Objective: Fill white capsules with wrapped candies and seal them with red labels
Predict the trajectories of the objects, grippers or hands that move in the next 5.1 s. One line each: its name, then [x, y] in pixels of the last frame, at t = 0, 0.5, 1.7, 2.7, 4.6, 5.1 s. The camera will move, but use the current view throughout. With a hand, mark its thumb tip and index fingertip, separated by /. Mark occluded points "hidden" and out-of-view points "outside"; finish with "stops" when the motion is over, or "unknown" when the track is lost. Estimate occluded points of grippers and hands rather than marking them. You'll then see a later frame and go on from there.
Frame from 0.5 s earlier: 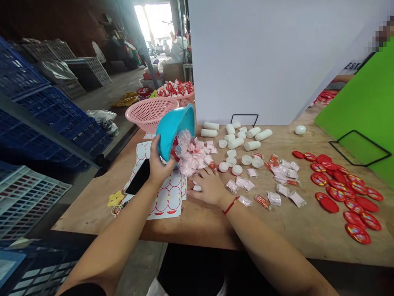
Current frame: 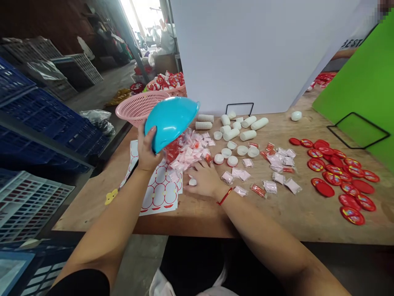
blue plastic basin: [172, 122] hidden [196, 274] [218, 242] [188, 218] [188, 218]
white capsule with red lid: hidden hidden [188, 209] [188, 187] stops
white capsule with red lid: hidden hidden [220, 248] [190, 206] stops
handful of red wrapped candies: hidden hidden hidden [157, 145] [176, 125] [283, 155]
right hand: [186, 187]/[187, 173] [195, 195]/[192, 180] [181, 252]/[171, 228] [228, 194]/[223, 181] [233, 178]/[228, 173] [252, 189]/[254, 165]

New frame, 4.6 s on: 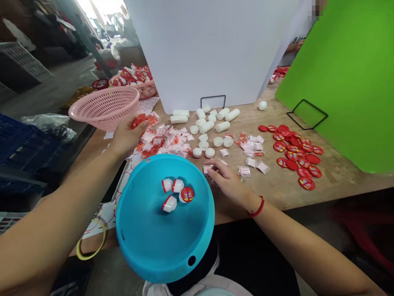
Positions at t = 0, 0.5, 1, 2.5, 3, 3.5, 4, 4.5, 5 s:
blue plastic basin: [165, 215] [165, 215] [165, 215] [165, 215] [165, 215] [165, 215] [165, 215] [165, 215] [160, 209]
handful of red wrapped candies: [142, 121] [244, 138] [273, 165] hidden hidden hidden hidden hidden hidden
handful of red wrapped candies: hidden hidden hidden [149, 131] [142, 133] [209, 129] [225, 161] [225, 161] [218, 164]
left hand: [150, 122]/[151, 123] [244, 141]/[236, 143] [268, 169]/[262, 168] [161, 141]/[157, 135] [143, 134]/[141, 130] [213, 130]/[212, 126] [238, 151]/[233, 144] [229, 187]/[234, 175] [182, 252]/[212, 223]
right hand: [209, 168]/[204, 165] [229, 176]/[230, 154] [270, 147]/[265, 135] [244, 163]/[242, 155] [244, 163]/[241, 156] [248, 162]/[245, 154] [249, 163]/[248, 155] [236, 164]/[230, 159] [231, 166]/[221, 154]

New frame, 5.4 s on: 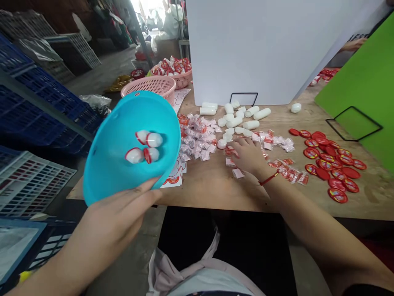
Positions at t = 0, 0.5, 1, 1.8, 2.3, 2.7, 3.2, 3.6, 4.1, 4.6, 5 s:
blue plastic basin: [134, 150] [156, 168] stops
white capsule with red lid: hidden hidden hidden hidden [208, 145] [165, 169] stops
white capsule cup: hidden hidden [224, 147] [224, 138] [188, 105] [235, 110] [218, 156] [221, 162] [225, 167] [222, 161] [227, 165]
red wrapped candy: hidden hidden hidden hidden hidden hidden hidden [225, 146] [216, 148] [221, 160] [225, 163]
left hand: [145, 207]/[165, 197] [165, 199]/[181, 197] [229, 189]/[227, 173] [220, 157]/[224, 150] [208, 145]/[210, 143] [203, 145]/[209, 135] [225, 160]/[215, 154] [221, 169]/[222, 155] [226, 167]/[229, 161] [225, 160]/[225, 154] [230, 163]/[228, 160]
right hand: [235, 153]/[229, 145] [217, 149]/[215, 139] [226, 150]/[226, 140] [230, 141]/[228, 145] [191, 115]/[187, 113] [237, 119]/[236, 122] [241, 142]/[241, 137] [229, 147]/[228, 147] [220, 147]/[219, 148] [226, 162]/[225, 164] [255, 164]/[257, 151]

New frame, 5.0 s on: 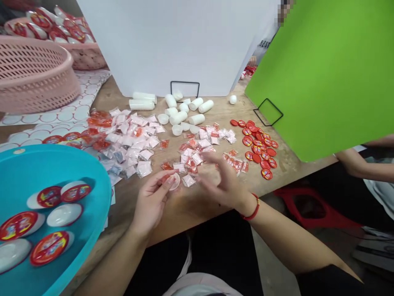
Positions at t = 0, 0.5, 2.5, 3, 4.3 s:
white capsule cup: [172, 181] [174, 186] [179, 184] [177, 181] [174, 183]
red wrapped candy: [169, 179] [174, 184] [178, 183] [176, 180] hidden
round red lid: hidden hidden [258, 148] [241, 140] hidden
left hand: [174, 178]/[173, 173] [181, 181]/[176, 173] [186, 181]/[182, 175] [186, 182]/[180, 172] [172, 186]/[168, 173]
right hand: [202, 174]/[203, 157] [218, 154]/[223, 137] unknown

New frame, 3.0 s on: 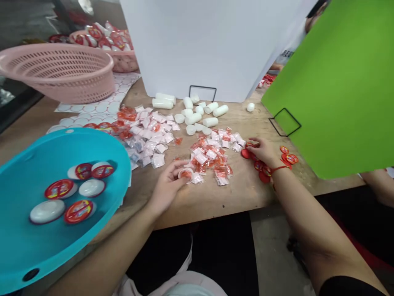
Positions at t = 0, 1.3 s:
left hand: [193, 176]/[189, 167] [181, 177]/[178, 165]
right hand: [247, 146]/[248, 139] [181, 185]/[181, 169]

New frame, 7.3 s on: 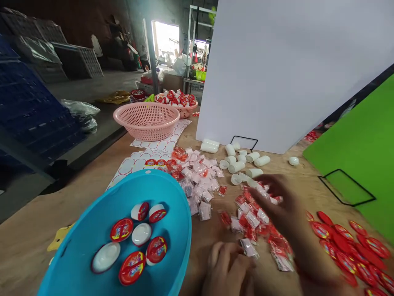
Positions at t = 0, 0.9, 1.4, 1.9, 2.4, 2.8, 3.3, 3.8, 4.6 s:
white capsule cup: hidden [224, 287] outside [235, 286] outside outside [285, 242] [269, 221] [266, 213]
red wrapped candy: [225, 219] [227, 216] [252, 250] [253, 262] [288, 293] outside [287, 245] hidden hidden
round red lid: hidden [304, 222] [304, 222] [304, 222] [304, 222] [304, 222] [305, 223] [269, 228] [262, 209]
left hand: [242, 278]/[252, 266] outside/[222, 259] outside/[221, 274] outside/[229, 262] outside/[269, 270] outside/[298, 276] [301, 239]/[280, 228] [275, 212]/[263, 209] [275, 216]/[266, 202]
right hand: [242, 203]/[237, 206] [228, 216]/[231, 215] [253, 252]/[254, 252] [259, 270]/[253, 251] outside/[276, 291] outside [310, 229]/[308, 226] [285, 226]/[273, 223] [271, 206]/[269, 207]

